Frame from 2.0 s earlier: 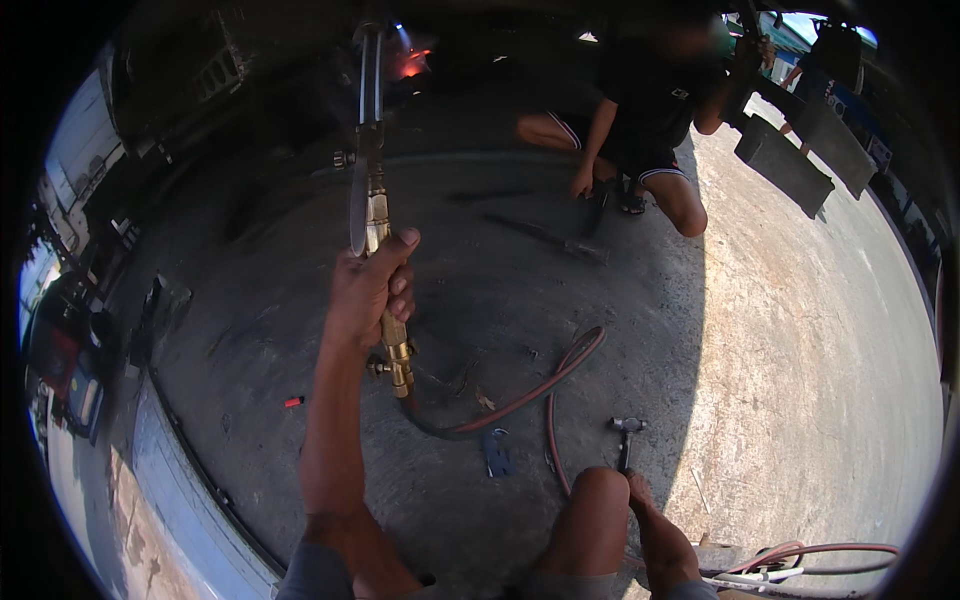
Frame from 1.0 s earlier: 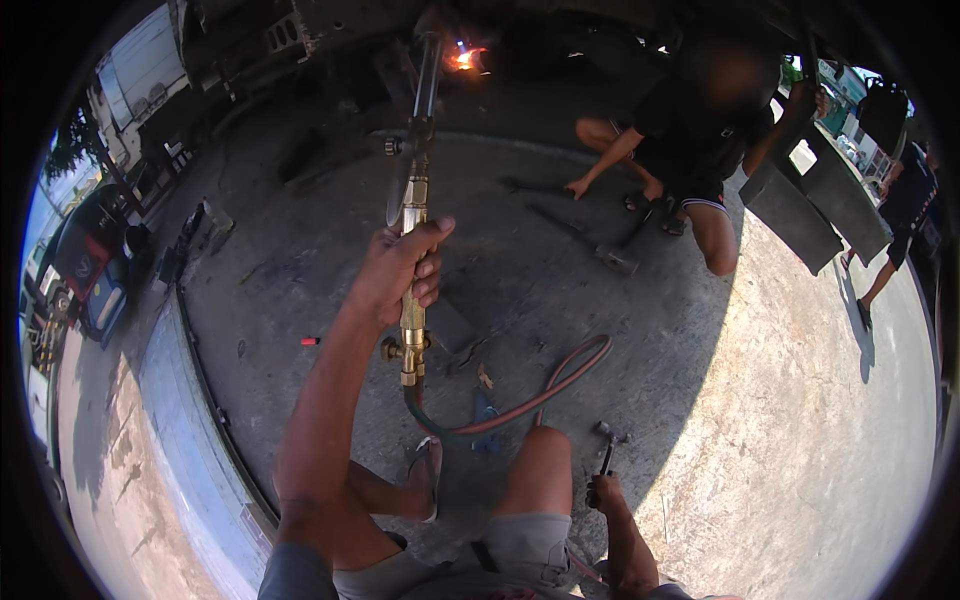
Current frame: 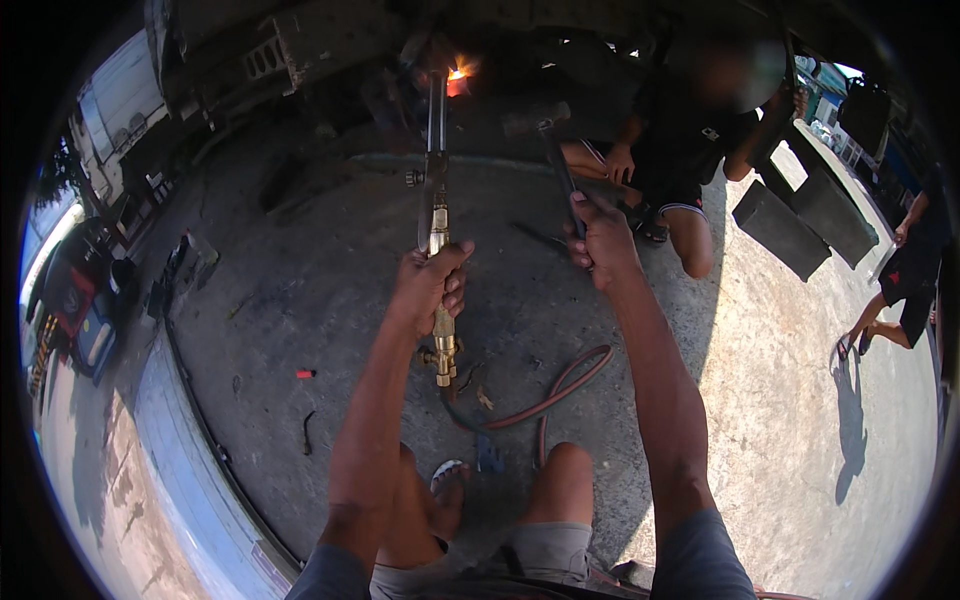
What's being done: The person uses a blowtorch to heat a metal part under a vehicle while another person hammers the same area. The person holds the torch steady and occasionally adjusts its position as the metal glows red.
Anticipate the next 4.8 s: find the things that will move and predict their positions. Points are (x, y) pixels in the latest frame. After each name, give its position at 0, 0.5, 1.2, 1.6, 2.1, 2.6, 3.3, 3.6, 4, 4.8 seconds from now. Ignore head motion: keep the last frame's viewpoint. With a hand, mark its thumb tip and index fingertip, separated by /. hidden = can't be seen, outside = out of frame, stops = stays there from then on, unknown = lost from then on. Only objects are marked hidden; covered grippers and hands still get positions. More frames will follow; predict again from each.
brass and steel gas torch with hose: (437, 207) (434, 213) (466, 221) (504, 262) (554, 270) (554, 258) (511, 321) (533, 356) (532, 358) (553, 367)
small ball-peen hammer: (555, 157) (524, 128) (562, 294) (635, 350) (641, 429) (661, 410) stops
left hand: (466, 245)/(449, 264) (468, 252)/(452, 273) (489, 272)/(470, 294) (516, 316)/(500, 337) (536, 329)/(529, 345) (547, 327)/(536, 344) (505, 384)/(497, 398) (509, 413)/(508, 416) (510, 420)/(506, 422) (529, 428)/(523, 425)
right hand: (572, 194)/(565, 193) (541, 140)/(544, 150) (575, 292)/(573, 303) (641, 374)/(635, 377) (645, 427)/(640, 428) (516, 425)/(525, 367) (604, 482)/(637, 425) (880, 251)/(905, 233) (803, 184)/(837, 159) (690, 488)/(761, 459)

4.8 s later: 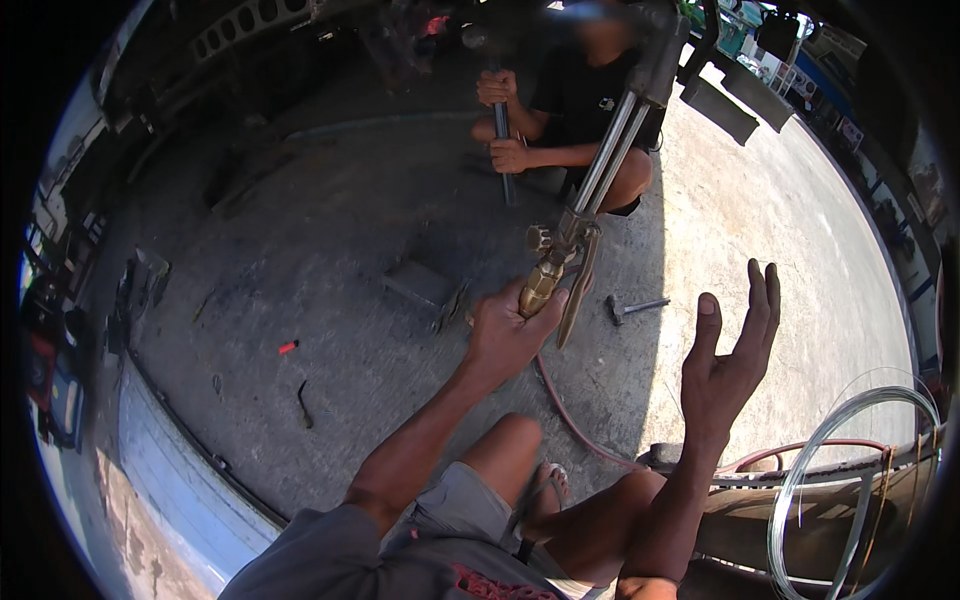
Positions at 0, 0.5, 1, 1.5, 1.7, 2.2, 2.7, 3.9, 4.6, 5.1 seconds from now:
brass and steel gas torch with hose: (567, 240) (564, 239) (543, 232) (531, 225) (523, 222) (516, 215) (486, 211) (402, 296) (426, 231) (415, 164)
small ball-peen hammer: (634, 307) (634, 307) (634, 307) (634, 307) (634, 307) (634, 307) (634, 307) (635, 311) (642, 343) (643, 365)
left hand: (559, 295)/(549, 300) (556, 295)/(550, 302) (553, 289)/(541, 305) (547, 284)/(531, 307) (541, 285)/(531, 299) (539, 275)/(525, 300) (521, 269)/(507, 294) (475, 331)/(467, 344) (500, 279)/(489, 296) (482, 214)/(472, 232)
right hand: (712, 297)/(755, 263) (661, 332)/(693, 303) (675, 328)/(704, 303) (670, 326)/(700, 304) (674, 330)/(704, 308) (679, 332)/(707, 311) (708, 332)/(721, 325) (634, 329)/(633, 309) (640, 360)/(641, 358) (635, 369)/(640, 373)

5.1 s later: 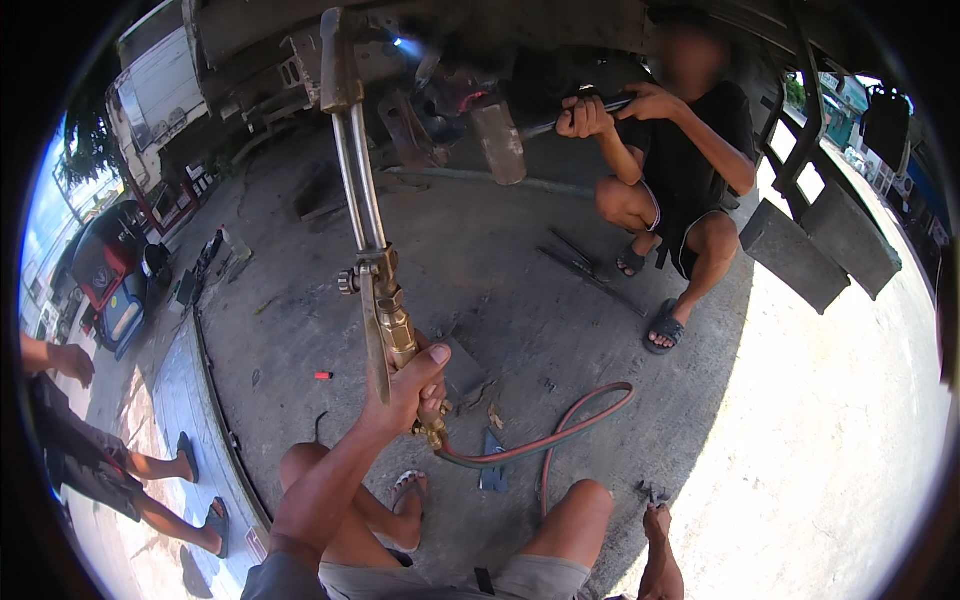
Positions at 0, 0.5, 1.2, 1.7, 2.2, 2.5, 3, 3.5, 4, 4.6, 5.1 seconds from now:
brass and steel gas torch with hose: (379, 282) (418, 309) (393, 293) (395, 308) (393, 317) (393, 312) (391, 326) (392, 329) (381, 331) (387, 339) (385, 342)
small ball-peen hammer: (655, 505) (636, 525) (602, 244) (532, 64) outside (499, 68) (546, 11) (558, 39) (550, 22) (533, 132) (520, 158)
left hand: (442, 349)/(428, 365) (456, 366)/(441, 393) (440, 354)/(422, 373) (431, 361)/(413, 390) (426, 362)/(413, 390) (434, 359)/(419, 392) (425, 370)/(409, 399) (427, 375)/(412, 405) (423, 371)/(407, 400) (430, 379)/(415, 406) (430, 387)/(414, 401)
right hand: (652, 503)/(656, 508) (633, 525)/(630, 528) (591, 319)/(593, 300) (524, 122)/(540, 108) outside (509, 77)/(525, 75) (530, 43)/(544, 47) (537, 89)/(543, 86) (518, 85)/(545, 56) (537, 175)/(551, 153) (540, 187)/(547, 170)

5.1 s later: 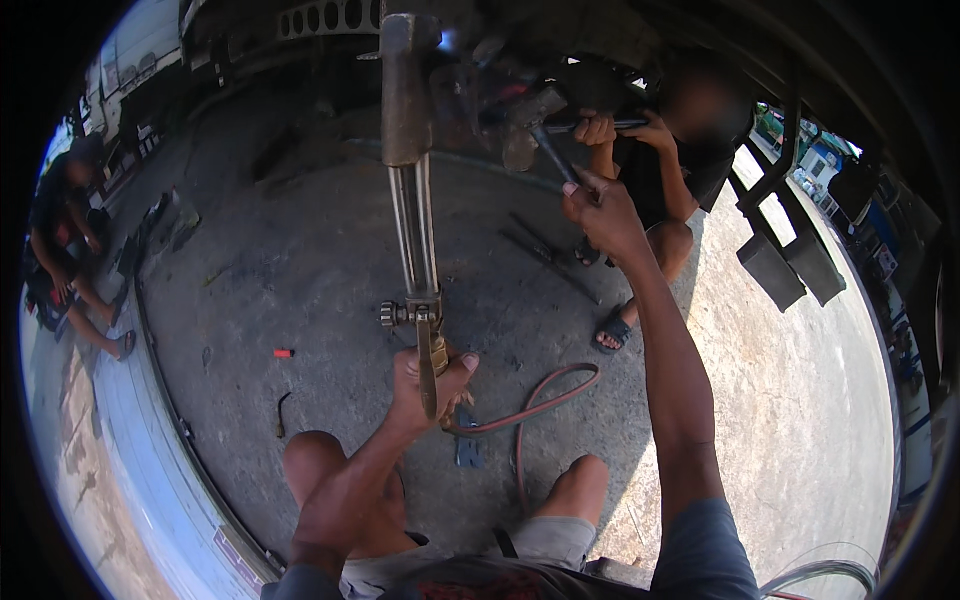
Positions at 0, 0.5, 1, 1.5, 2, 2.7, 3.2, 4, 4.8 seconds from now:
brass and steel gas torch with hose: (425, 312) (413, 301) (429, 305) (425, 299) (429, 298) (409, 283) (418, 281) (417, 289) (398, 288)
small ball-peen hammer: (549, 150) (584, 125) (584, 113) (571, 98) (574, 91) (596, 101) (572, 101) (554, 98) (621, 30)
left hand: (473, 357)/(454, 372) (471, 349)/(451, 363) (475, 349)/(462, 374) (476, 346)/(459, 368) (476, 342)/(464, 370) (461, 328)/(443, 348) (469, 324)/(456, 353) (462, 328)/(449, 359) (449, 329)/(432, 348)
right hand: (575, 181)/(576, 166) (592, 169)/(592, 156) (590, 156)/(588, 149) (582, 135)/(593, 112) (590, 133)/(596, 116) (606, 139)/(611, 116) (596, 132)/(606, 101) (570, 139)/(580, 117) (610, 88)/(617, 92)

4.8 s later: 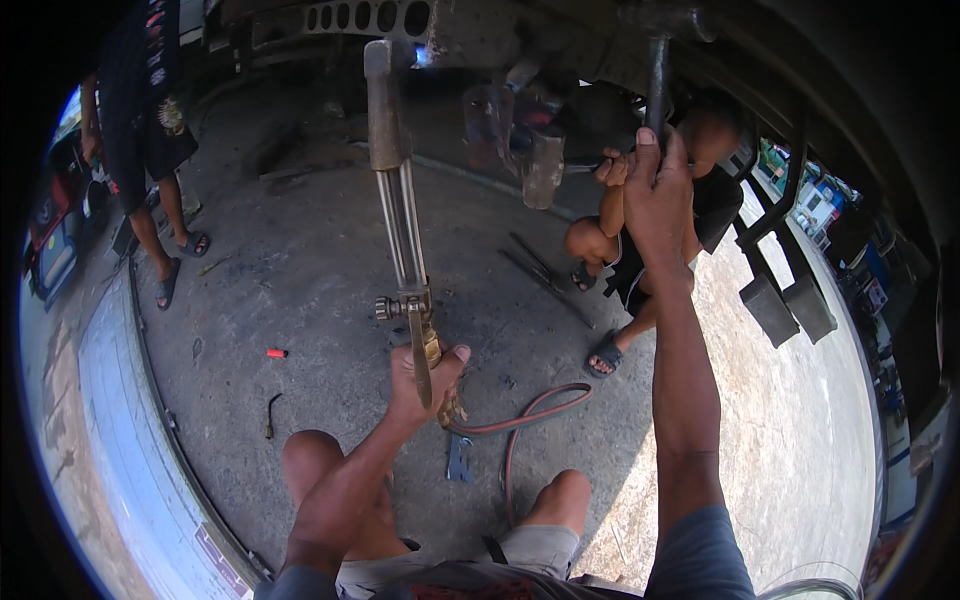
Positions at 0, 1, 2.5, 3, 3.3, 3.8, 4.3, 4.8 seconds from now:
brass and steel gas torch with hose: (415, 304) (419, 301) (406, 305) (398, 300) (393, 301) (391, 304) (389, 309) (382, 316)
small ball-peen hammer: (657, 75) (593, 123) (599, 124) (569, 131) (599, 134) (724, 82) (671, 80) (609, 87)
left hand: (463, 349)/(445, 366) (471, 350)/(453, 362) (458, 348)/(442, 361) (455, 344)/(443, 361) (454, 345)/(439, 363) (447, 345)/(432, 362) (445, 348)/(433, 364) (441, 354)/(428, 370)
right hand: (641, 131)/(644, 134) (602, 163)/(617, 173) (602, 168)/(605, 172) (576, 157)/(585, 167) (604, 170)/(604, 182) (670, 116)/(665, 130) (651, 116)/(648, 135) (607, 132)/(613, 146)

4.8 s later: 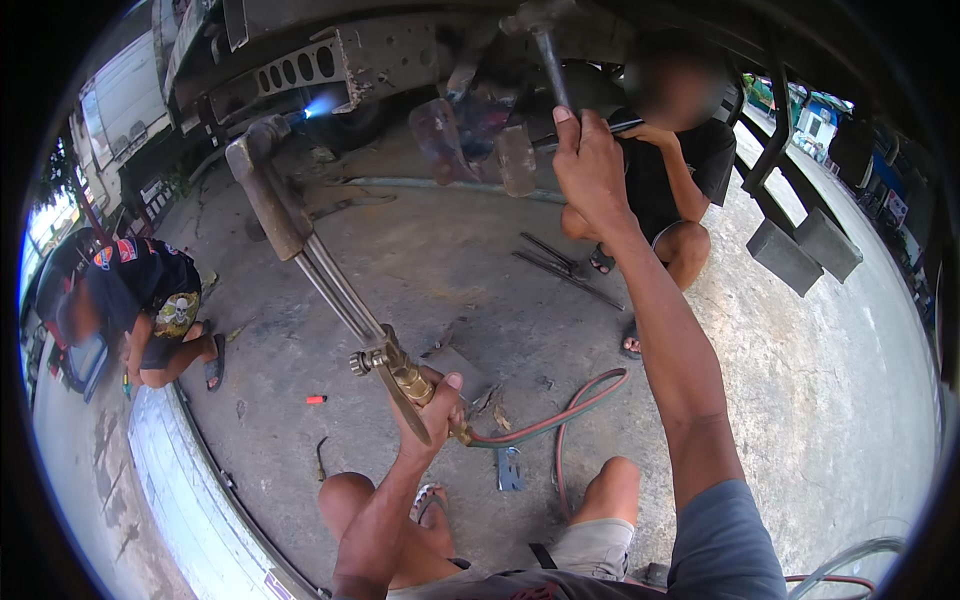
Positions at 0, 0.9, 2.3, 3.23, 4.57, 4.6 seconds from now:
brass and steel gas torch with hose: (387, 352) (401, 353) (405, 336) (404, 349) (489, 261) (490, 254)
small ball-peen hammer: (550, 63) (538, 128) (520, 106) (598, 288) (649, 487) (649, 487)
left hand: (451, 377)/(442, 395) (465, 374)/(454, 389) (467, 369)/(458, 387) (471, 382)/(460, 398) (487, 321)/(473, 341) (487, 320)/(472, 340)
right hand: (562, 111)/(576, 123) (550, 170)/(567, 173) (537, 133)/(561, 135) (604, 319)/(613, 331) (664, 499)/(659, 500) (664, 499)/(660, 499)

